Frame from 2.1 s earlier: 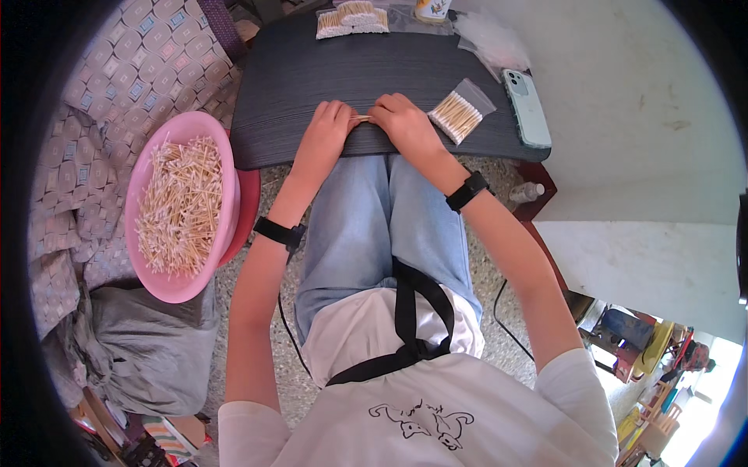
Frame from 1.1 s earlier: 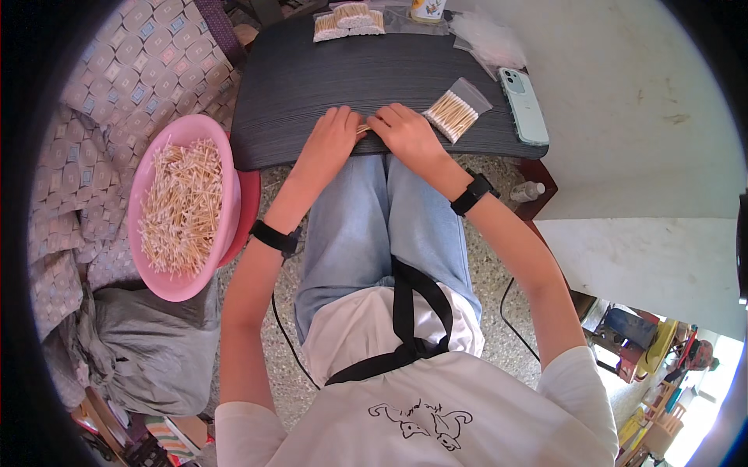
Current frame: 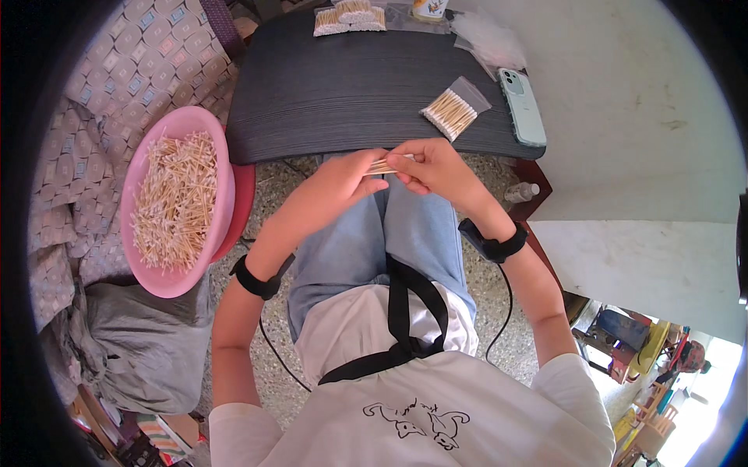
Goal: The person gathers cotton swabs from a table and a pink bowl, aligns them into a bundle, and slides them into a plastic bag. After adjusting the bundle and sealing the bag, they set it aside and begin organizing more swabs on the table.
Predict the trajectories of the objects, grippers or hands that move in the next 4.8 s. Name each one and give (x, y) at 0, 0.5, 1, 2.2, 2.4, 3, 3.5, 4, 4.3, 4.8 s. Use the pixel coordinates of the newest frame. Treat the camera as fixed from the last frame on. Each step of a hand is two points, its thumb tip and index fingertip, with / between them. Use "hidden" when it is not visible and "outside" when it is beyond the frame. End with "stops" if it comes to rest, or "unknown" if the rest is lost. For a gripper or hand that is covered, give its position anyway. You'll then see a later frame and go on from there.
clear zip bag of cotton swabs: (455, 110) (455, 110) (455, 110) (384, 120) (383, 121) (379, 120) (378, 123) (373, 122) (372, 122) (377, 125)
small bundle of cotton swabs: (382, 167) (391, 169) (401, 143) (445, 139) (443, 143) (429, 141) (413, 134) (400, 129) (394, 129) (390, 129)
left hand: (385, 178)/(380, 163) (377, 173)/(386, 167) (381, 169)/(384, 153) (422, 144)/(411, 133) (413, 143)/(407, 139) (404, 133)/(399, 129) (400, 137)/(394, 130) (393, 134)/(387, 131) (392, 134)/(388, 133) (379, 140)/(372, 113)
right hand: (390, 158)/(385, 166) (391, 171)/(388, 162) (428, 148)/(428, 144) (455, 145)/(452, 158) (454, 150)/(450, 161) (440, 147)/(434, 161) (424, 138)/(417, 156) (409, 133)/(404, 148) stops

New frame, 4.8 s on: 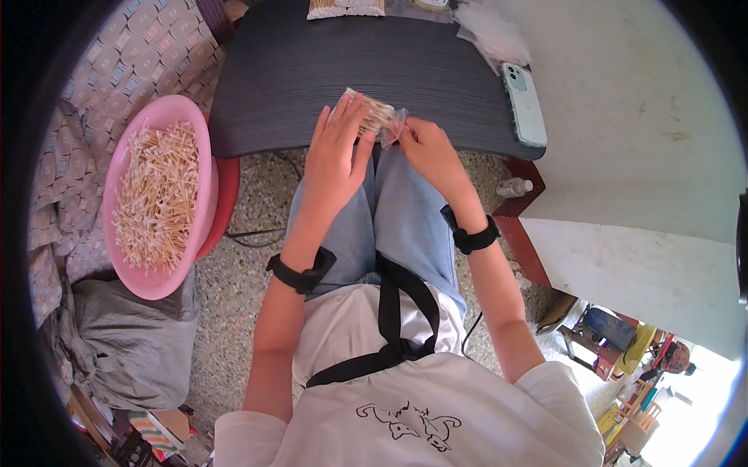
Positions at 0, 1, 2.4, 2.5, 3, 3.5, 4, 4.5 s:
clear zip bag of cotton swabs: (372, 117) (369, 119) (371, 117) (372, 116) (373, 115) (374, 109) (381, 99) (383, 103)
left hand: (373, 134)/(367, 105) (363, 132)/(363, 110) (358, 125)/(357, 98) (362, 128)/(362, 100) (359, 116)/(350, 88) (352, 116)/(336, 88) (373, 112)/(359, 83) (379, 97)/(373, 85)
right hand: (400, 126)/(399, 136) (403, 124)/(402, 122) (397, 116)/(396, 115) (394, 114)/(395, 114) (424, 100)/(415, 97) (393, 110)/(422, 92) (390, 101)/(409, 57) (385, 96)/(381, 87)

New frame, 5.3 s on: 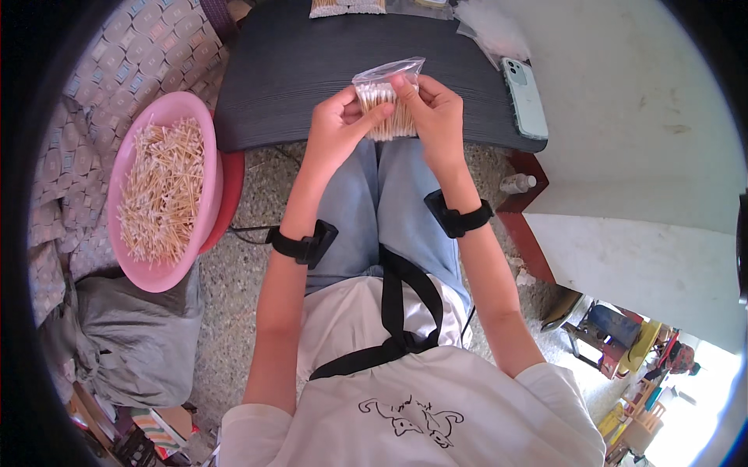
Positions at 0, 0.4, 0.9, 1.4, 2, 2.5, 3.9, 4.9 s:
clear zip bag of cotton swabs: (388, 100) (385, 110) (384, 109) (435, 75) stops
loose handful of cotton swabs: hidden hidden hidden hidden hidden hidden (147, 177) (342, 58)
left hand: (388, 104)/(381, 89) (392, 124)/(388, 110) (376, 104)/(381, 104) (367, 117)/(365, 106) (244, 159)/(249, 161) (180, 211)/(163, 180) (145, 181)/(139, 177) (340, 34)/(333, 29)
right hand: (396, 82)/(390, 82) (391, 103)/(390, 90) (399, 102)/(395, 100) (448, 73)/(461, 57) (554, 366)/(532, 359) outside outside (409, 214)/(411, 202)

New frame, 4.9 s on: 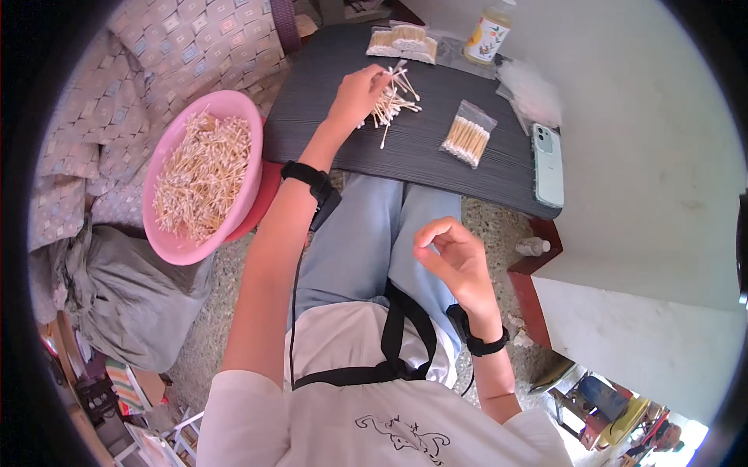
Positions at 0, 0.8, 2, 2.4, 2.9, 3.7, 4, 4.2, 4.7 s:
small bundle of cotton swabs: hidden hidden (407, 139) (409, 146) (406, 161) (413, 160) stops
left hand: (393, 77)/(389, 70) (379, 108)/(372, 81) (404, 117)/(412, 117) (411, 137)/(416, 130) (396, 178)/(405, 146) (403, 188)/(406, 149) (402, 186)/(406, 147) (403, 186)/(406, 147) (402, 164)/(415, 141)
right hand: (418, 255)/(423, 244) (406, 129)/(402, 115) (411, 145)/(409, 135) (416, 149)/(412, 140) (411, 176)/(412, 148) (420, 191)/(422, 160) (419, 198)/(417, 172) (424, 190)/(419, 166) (427, 172)/(423, 147)

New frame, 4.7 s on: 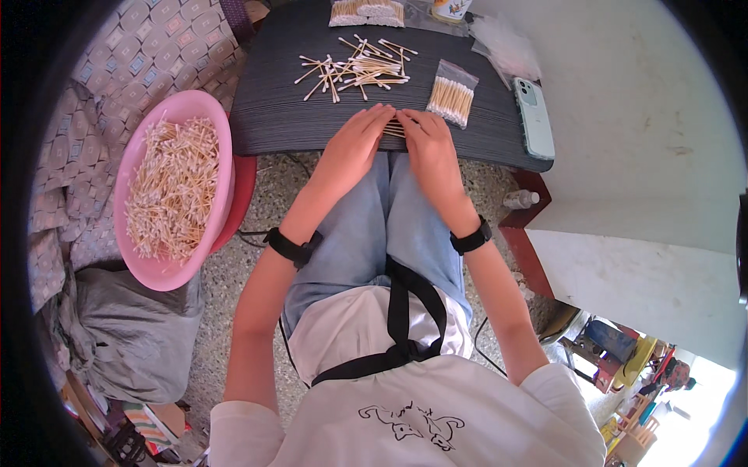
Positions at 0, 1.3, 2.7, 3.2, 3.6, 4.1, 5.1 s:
left hand: (380, 135)/(391, 108) (367, 125)/(377, 105) (374, 124)/(385, 99) (365, 95)/(376, 79) (375, 127)/(381, 103) (374, 125)/(375, 117) (375, 134)/(372, 129)
right hand: (408, 139)/(401, 113) (521, 463)/(559, 428) (403, 129)/(396, 102) (404, 108)/(399, 87) (404, 132)/(399, 106) (402, 129)/(398, 123) (400, 140)/(399, 128)

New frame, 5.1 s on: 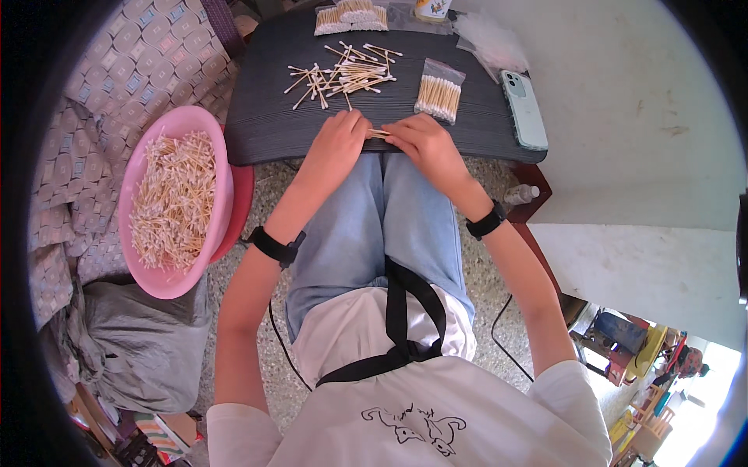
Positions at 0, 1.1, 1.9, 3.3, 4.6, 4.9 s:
clear zip bag of cotton swabs: (439, 91) (439, 91) (439, 91) (400, 114) (409, 128) (408, 130)
small bundle of cotton swabs: (378, 133) (386, 146) (401, 131) (461, 123) (435, 138) (438, 138)
left hand: (366, 137)/(363, 132) (370, 141)/(380, 139) (394, 135)/(397, 123) (441, 125)/(425, 115) (411, 134)/(406, 118) (438, 145)/(422, 126)
right hand: (390, 141)/(389, 129) (404, 149)/(392, 139) (422, 136)/(420, 130) (469, 132)/(467, 128) (449, 145)/(449, 144) (451, 146)/(449, 145)

